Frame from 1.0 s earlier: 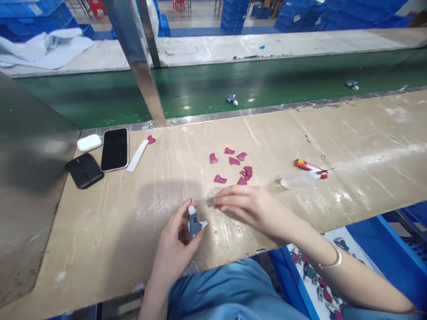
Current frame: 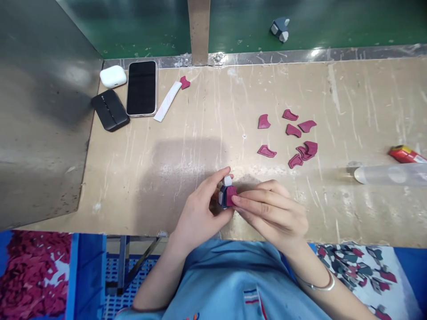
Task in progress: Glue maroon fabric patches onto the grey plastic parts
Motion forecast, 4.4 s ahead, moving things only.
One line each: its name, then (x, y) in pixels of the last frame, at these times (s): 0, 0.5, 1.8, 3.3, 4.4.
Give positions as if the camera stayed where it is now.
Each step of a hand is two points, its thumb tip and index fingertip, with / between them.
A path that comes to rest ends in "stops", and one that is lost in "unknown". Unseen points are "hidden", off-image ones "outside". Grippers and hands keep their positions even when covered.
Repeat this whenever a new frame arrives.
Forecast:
grey plastic part: (226, 194) (224, 192) (225, 195) (241, 195) (243, 210)
maroon fabric patch: (232, 196) (227, 195) (223, 197) (239, 203) (247, 213)
left hand: (227, 206)/(231, 171) (228, 205)/(227, 169) (234, 205)/(234, 174) (242, 204)/(236, 189) (253, 213)/(240, 205)
right hand: (237, 205)/(226, 199) (231, 202)/(222, 199) (234, 208)/(230, 206) (241, 203)/(248, 195) (243, 222)/(240, 206)

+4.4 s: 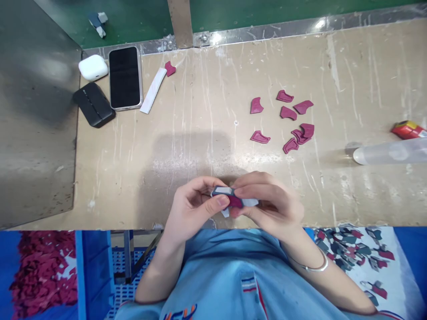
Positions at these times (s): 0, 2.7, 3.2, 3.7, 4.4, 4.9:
translucent glue bottle: (391, 153) (391, 153) (391, 153) (391, 153) (391, 153) (411, 149)
grey plastic part: (232, 199) (390, 194) (395, 201) stops
maroon fabric patch: (235, 202) (399, 192) (402, 197) stops
grey plastic part: hidden hidden hidden hidden (239, 82) (205, 177)
right hand: (231, 211)/(227, 195) (394, 200)/(400, 201) outside outside outside/(414, 180) (403, 155)/(396, 147)

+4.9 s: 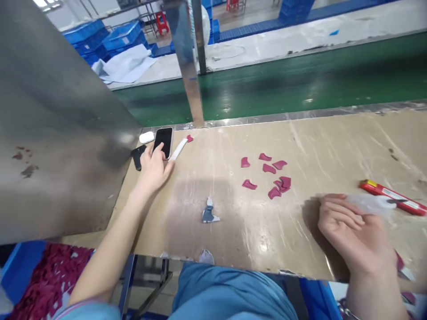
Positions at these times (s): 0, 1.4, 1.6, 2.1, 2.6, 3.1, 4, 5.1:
translucent glue bottle: (368, 204) (284, 209) (280, 211) (274, 221) (275, 226) (272, 229) (284, 231) (347, 201)
grey plastic part: (209, 213) (221, 215) (221, 213) (223, 216) (223, 216) (222, 216) (222, 215) (219, 220)
left hand: (173, 163)/(169, 161) (226, 223)/(216, 195) (229, 222)/(218, 195) (231, 226)/(222, 197) (230, 227)/(222, 197) (225, 228)/(222, 197) (229, 225)/(221, 197) (224, 225)/(221, 201)
right hand: (346, 208)/(341, 201) (290, 204)/(272, 204) (266, 210)/(269, 206) (256, 221)/(256, 208) (252, 227)/(256, 210) (251, 235)/(254, 218) (254, 238)/(266, 219) (323, 196)/(326, 196)

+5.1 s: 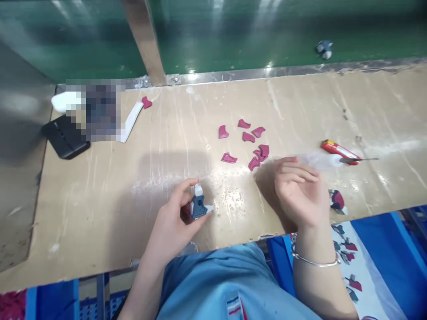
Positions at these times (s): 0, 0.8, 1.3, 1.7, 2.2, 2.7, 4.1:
maroon fabric patch: (229, 158) (223, 154) (201, 204) (199, 205) (200, 204) (192, 204) (191, 206)
left hand: (206, 210)/(199, 183) (206, 211)/(199, 184) (204, 216)/(200, 183) (202, 217)/(200, 183) (202, 220)/(196, 182) (200, 210)/(187, 183) (201, 210)/(191, 181)
right hand: (298, 161)/(300, 160) (226, 160)/(221, 164) (210, 218)/(193, 218) (208, 219)/(190, 216) (204, 214)/(192, 218) (204, 213)/(208, 210) (205, 216)/(209, 220)

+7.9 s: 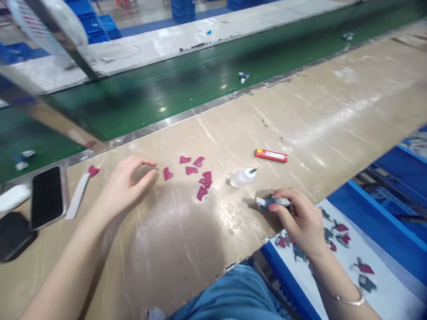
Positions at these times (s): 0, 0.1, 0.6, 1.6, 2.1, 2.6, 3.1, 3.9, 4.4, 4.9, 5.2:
grey plastic part: (286, 204) (286, 204) (286, 204) (283, 204) (286, 200) (282, 211) (187, 278) (173, 277) (173, 285) (173, 298) (168, 310)
maroon fabric patch: (287, 202) (287, 202) (287, 202) (285, 203) (288, 197) (285, 209) (183, 294) (170, 277) (164, 279) (164, 289) (156, 303)
grey plastic part: (272, 204) (281, 201) (296, 184) (291, 180) stops
grey plastic part: (244, 77) (244, 77) (244, 77) hidden hidden (149, 226) (156, 251) stops
left hand: (157, 170)/(155, 169) (161, 167)/(157, 166) (186, 121)/(179, 118) unknown
right hand: (268, 200)/(270, 203) (278, 196)/(278, 198) (297, 176)/(301, 177) (279, 199)/(279, 207) (287, 205)/(292, 192) (285, 214)/(294, 204) (194, 286)/(188, 294) (171, 274)/(173, 267) (170, 290)/(167, 281) outside/(164, 295) outside/(157, 309)

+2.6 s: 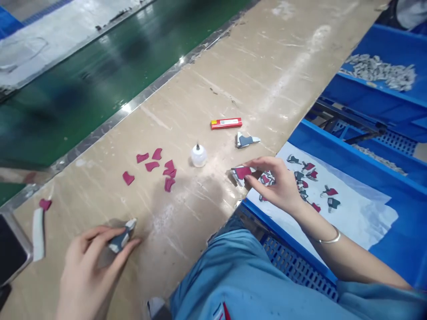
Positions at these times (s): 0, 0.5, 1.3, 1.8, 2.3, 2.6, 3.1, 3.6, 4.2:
grey plastic part: (243, 174) (155, 274) (147, 276) (145, 284) (143, 296) (140, 308) (144, 305) (229, 170) (231, 174)
maroon fabric patch: (244, 172) (152, 287) (143, 276) (135, 281) (134, 291) (128, 306) (131, 301) (223, 166) hidden
grey plastic part: (121, 237) (135, 257) (135, 257) (135, 257) (135, 257) (135, 257) (135, 257) (137, 255) (147, 255)
left hand: (132, 236)/(126, 228) (156, 292)/(153, 257) (172, 290)/(130, 258) (154, 285)/(134, 289) (148, 295)/(134, 297) (158, 303)/(124, 310) (153, 292)/(136, 307) (148, 265)/(139, 239) (160, 258)/(150, 236)
right hand: (244, 176)/(248, 165) (167, 274)/(149, 288) (140, 275)/(146, 266) (139, 290)/(141, 281) (139, 317)/(137, 295) (145, 317)/(127, 312) outside/(127, 310) (229, 174)/(227, 171) (217, 165)/(180, 185)

